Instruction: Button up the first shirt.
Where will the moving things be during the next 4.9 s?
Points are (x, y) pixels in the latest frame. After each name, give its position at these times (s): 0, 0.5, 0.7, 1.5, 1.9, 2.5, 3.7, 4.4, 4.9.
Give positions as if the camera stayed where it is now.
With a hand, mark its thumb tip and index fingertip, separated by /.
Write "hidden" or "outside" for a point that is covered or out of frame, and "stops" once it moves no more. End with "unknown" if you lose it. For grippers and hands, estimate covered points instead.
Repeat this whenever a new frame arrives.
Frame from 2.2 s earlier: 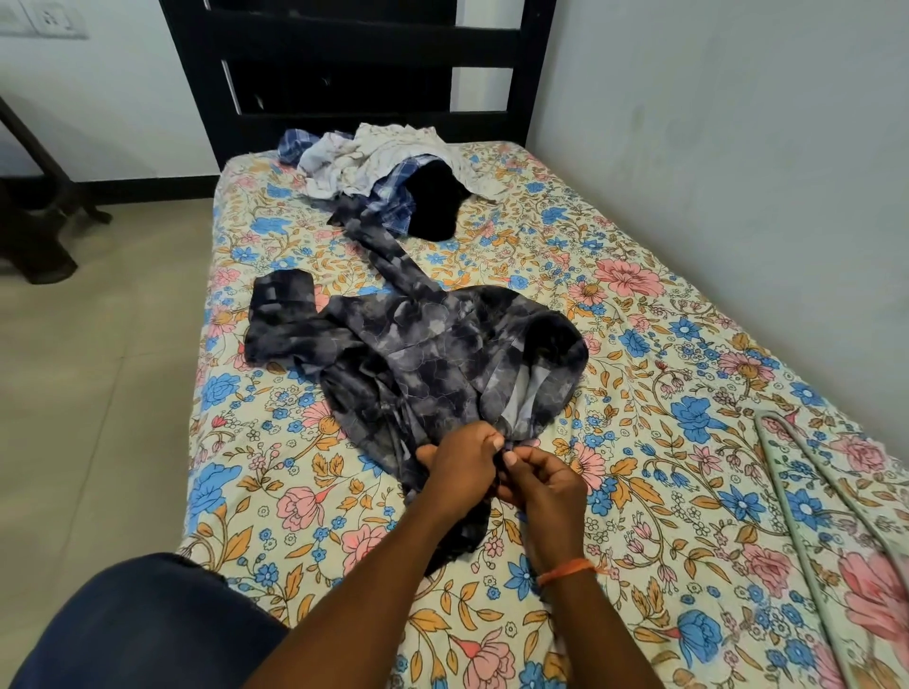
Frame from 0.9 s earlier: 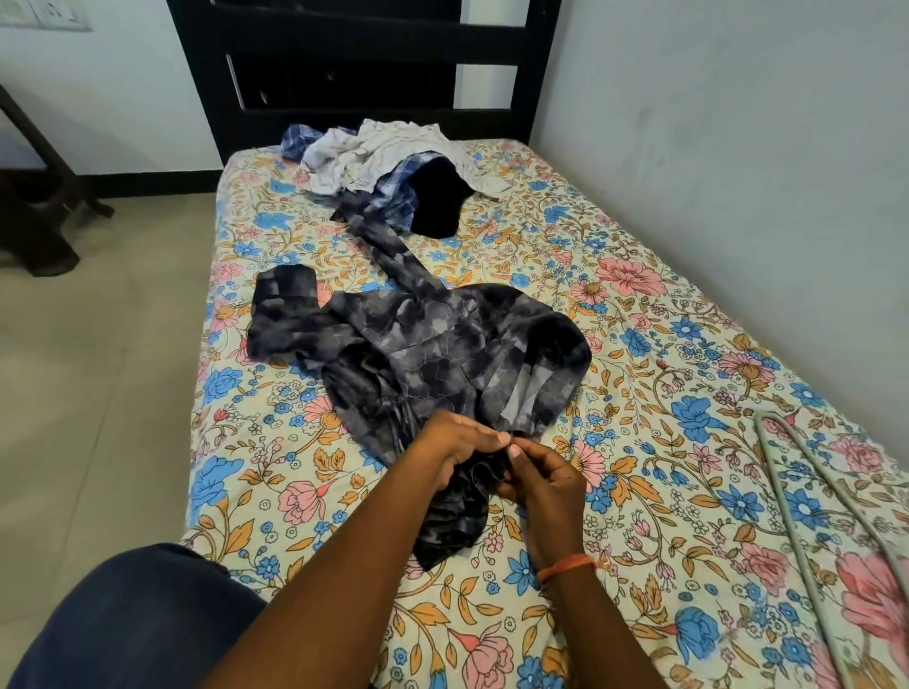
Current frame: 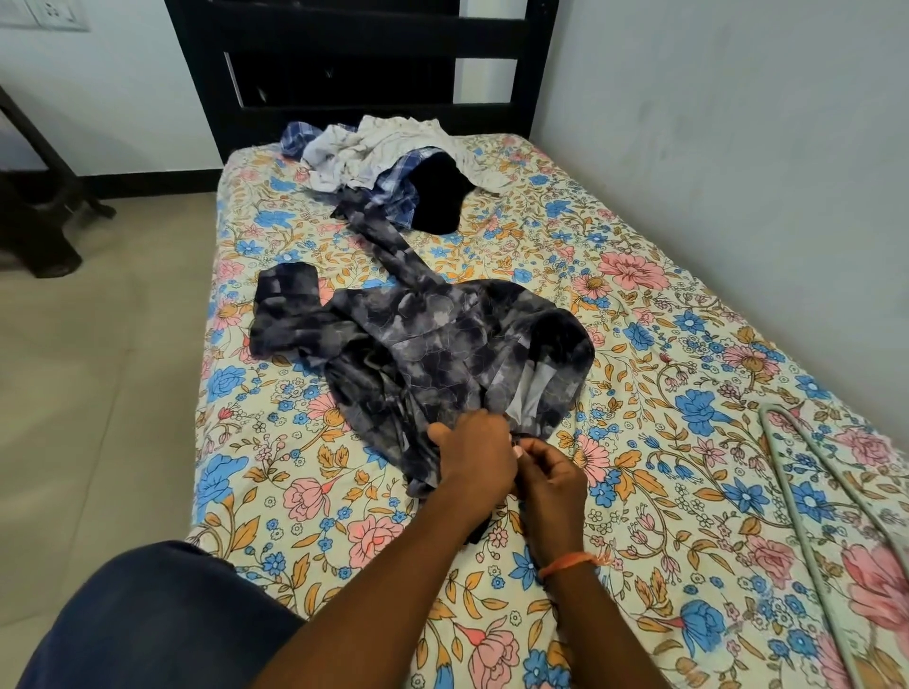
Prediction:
dark grey patterned shirt: (446, 359) (447, 360) (444, 361) (461, 352) (440, 348) (433, 360) (430, 374) stops
left hand: (496, 439)/(506, 442) (499, 434)/(505, 446) (490, 426)/(496, 445) (270, 378)/(253, 378) (319, 347)/(327, 364) (374, 415)/(367, 348) (397, 441)/(401, 424) (396, 448)/(396, 446) (397, 462)/(395, 450)
right hand: (515, 452)/(509, 444) (520, 446)/(512, 443) (509, 449)/(508, 444) (294, 346)/(308, 322) (372, 403)/(351, 388) (406, 403)/(388, 387) (407, 425)/(409, 412) (395, 457)/(404, 417) (402, 459)/(400, 424)

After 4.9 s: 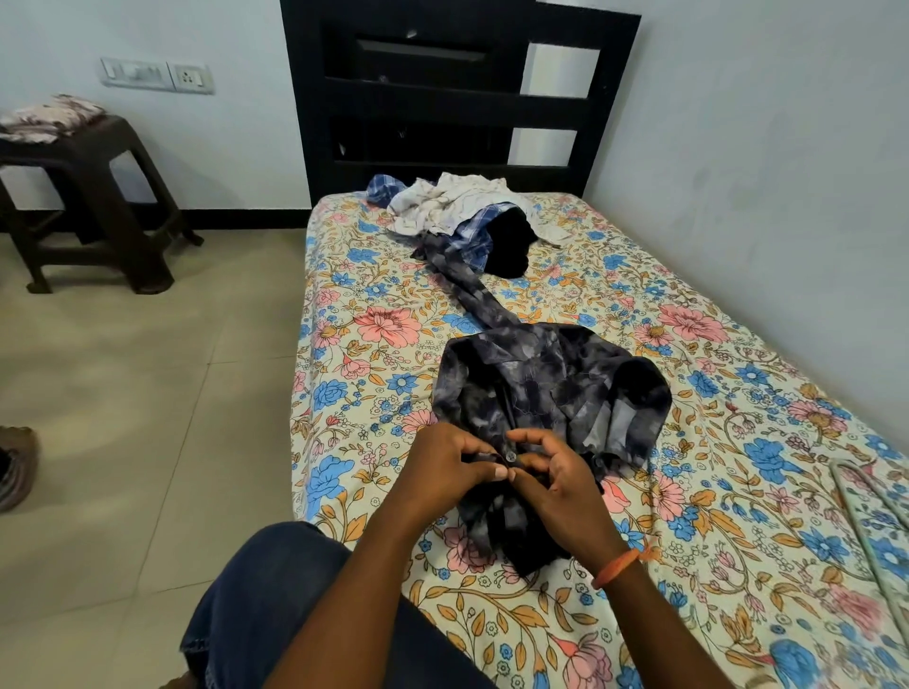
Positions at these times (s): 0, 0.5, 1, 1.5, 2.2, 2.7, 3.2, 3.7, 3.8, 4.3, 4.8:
dark grey patterned shirt: (540, 398) (540, 399) (539, 396) (542, 394) (519, 417) (521, 401) (559, 453) (558, 445) (557, 449) (522, 418) (518, 428)
left hand: (506, 472)/(502, 462) (492, 455)/(500, 461) (484, 432)/(486, 456) (483, 430)/(485, 454) (454, 383)/(440, 344) (478, 300)/(480, 343) (527, 418)/(549, 399) (529, 435)/(541, 423) (529, 416)/(524, 402) (508, 440)/(523, 419) (504, 464)/(527, 449)
right hand: (509, 470)/(508, 438) (509, 469)/(514, 442) (499, 450)/(509, 433) (496, 447)/(515, 427) (481, 303)/(501, 271) (534, 355)/(530, 362) (557, 362)/(556, 365) (566, 367)/(568, 356) (569, 386)/(574, 374) (524, 485)/(513, 459) (519, 456)/(527, 420)

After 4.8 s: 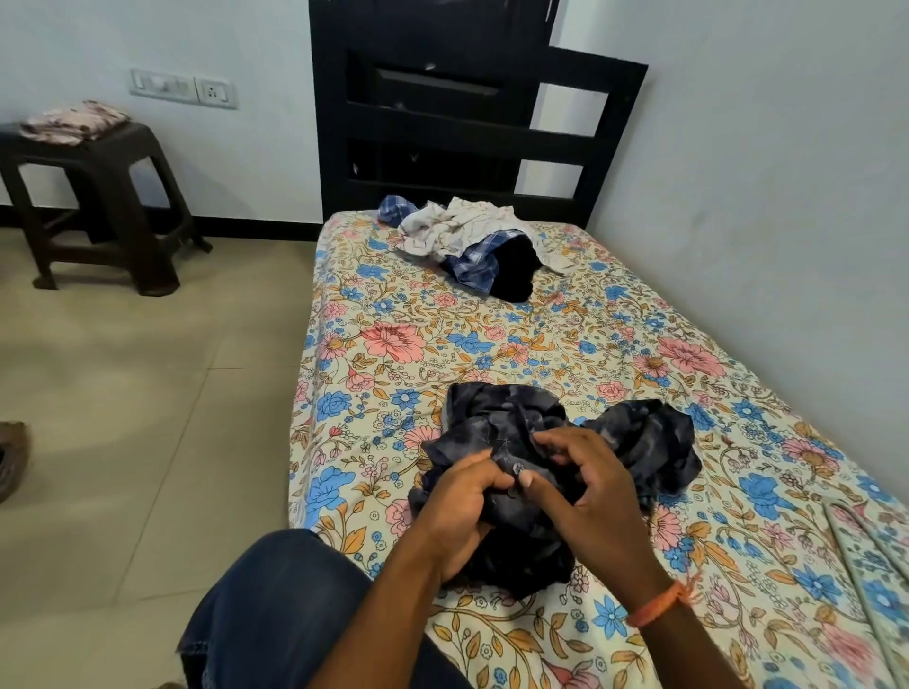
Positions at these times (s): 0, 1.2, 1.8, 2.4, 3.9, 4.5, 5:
left hand: (507, 482)/(531, 469) (512, 462)/(513, 463) (507, 454)/(506, 442) (511, 464)/(512, 455) (505, 459)/(518, 471) (504, 471)/(513, 484) (504, 473)/(513, 483)
right hand: (523, 475)/(533, 440) (541, 466)/(537, 475) (528, 466)/(528, 465) (530, 467)/(527, 466) (512, 479)/(510, 473) (513, 488)/(526, 471) (519, 483)/(527, 468)

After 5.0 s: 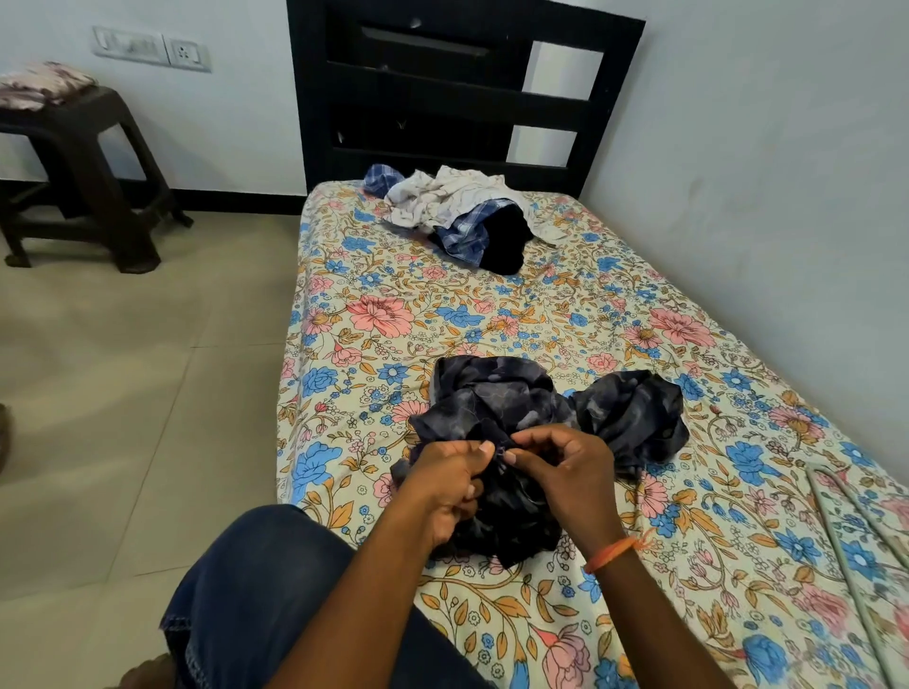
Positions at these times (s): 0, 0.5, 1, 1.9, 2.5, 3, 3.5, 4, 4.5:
left hand: (491, 446)/(500, 456) (480, 438)/(483, 462) (491, 435)/(496, 454) (503, 433)/(508, 441) (500, 428)/(509, 435) (498, 433)/(503, 436) (495, 424)/(501, 449) (495, 435)/(495, 445) (497, 434)/(495, 446)

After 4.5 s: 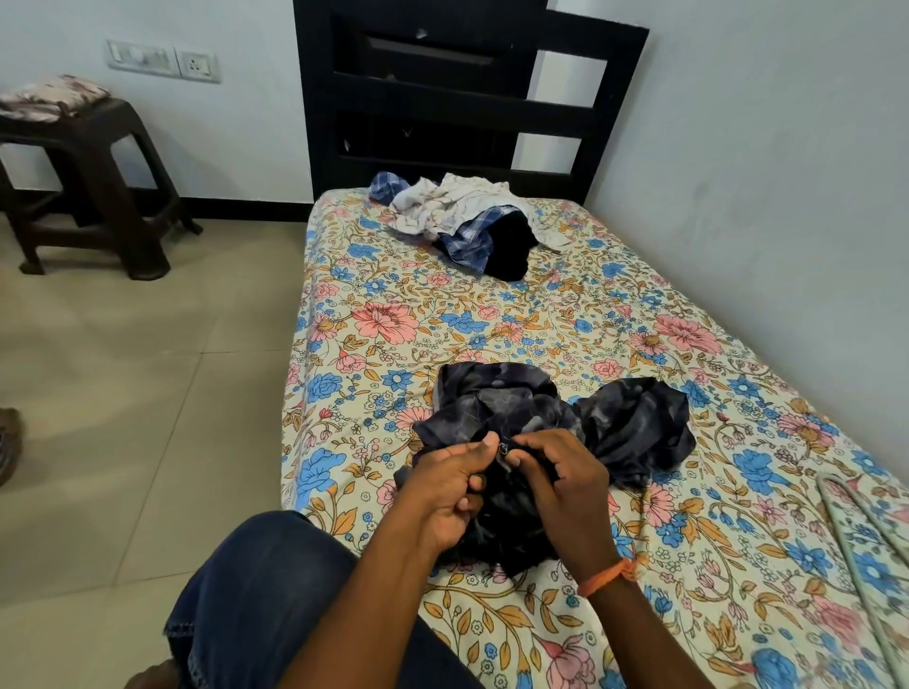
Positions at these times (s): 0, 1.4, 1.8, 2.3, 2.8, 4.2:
dark grey patterned shirt: (517, 422) (535, 422) (526, 417) (551, 449) (544, 435) (524, 411)
left hand: (499, 441)/(498, 453) (501, 450)/(510, 465) (501, 440)/(514, 451) (519, 390)/(514, 378) (488, 442)/(488, 378) (493, 443)/(486, 417)
right hand: (515, 451)/(517, 442) (519, 458)/(524, 453) (524, 447)/(529, 436) (578, 393)/(579, 382) (565, 362)/(569, 353) (637, 406)/(631, 395)

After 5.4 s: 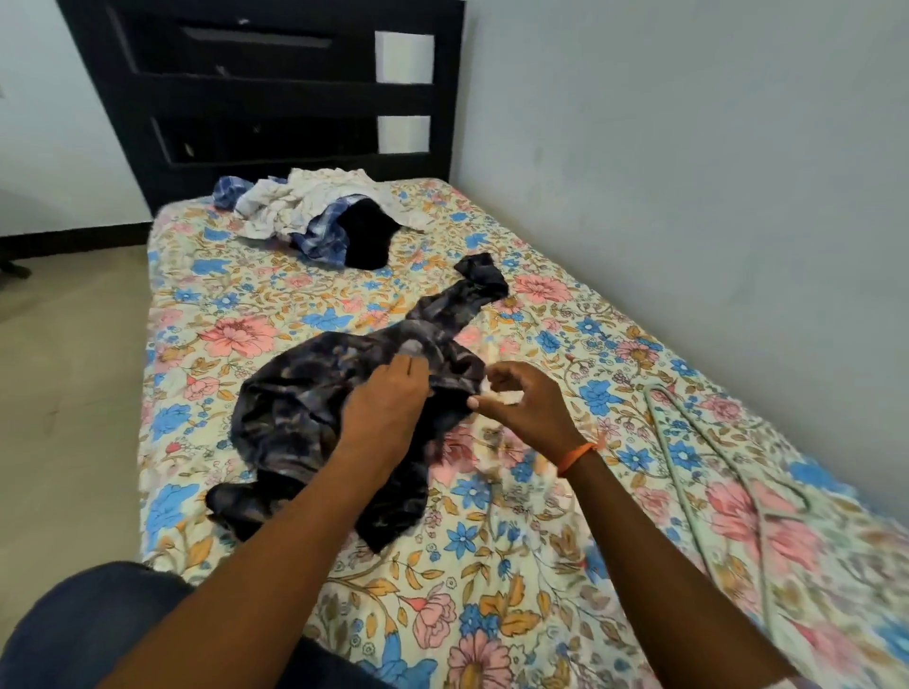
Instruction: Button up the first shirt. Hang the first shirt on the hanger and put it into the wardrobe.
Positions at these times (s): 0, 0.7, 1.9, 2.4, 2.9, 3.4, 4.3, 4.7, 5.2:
dark grey patterned shirt: (334, 391) (362, 393) (333, 407) (312, 384) (316, 373) (311, 386) (321, 383) (319, 388) (336, 403)
pale green plastic hanger: (721, 497) (666, 484) (475, 191) (320, 198) (320, 200) (297, 247) (315, 261) (313, 263) (345, 274)
left hand: (407, 399)/(410, 362) (467, 387)/(444, 391) (338, 261)/(324, 264) (263, 197)/(279, 174) (225, 163)/(225, 143) (180, 214)/(195, 192) (208, 202)/(176, 228) (262, 243)/(215, 255) (300, 299)/(261, 326)
right hand: (471, 401)/(486, 376) (681, 476)/(690, 462) (502, 227)/(489, 233) (388, 252)/(392, 259) (409, 289)/(402, 244) (405, 330)/(381, 279) (412, 298)/(397, 296) (414, 302)/(401, 296) (425, 300)/(410, 285)

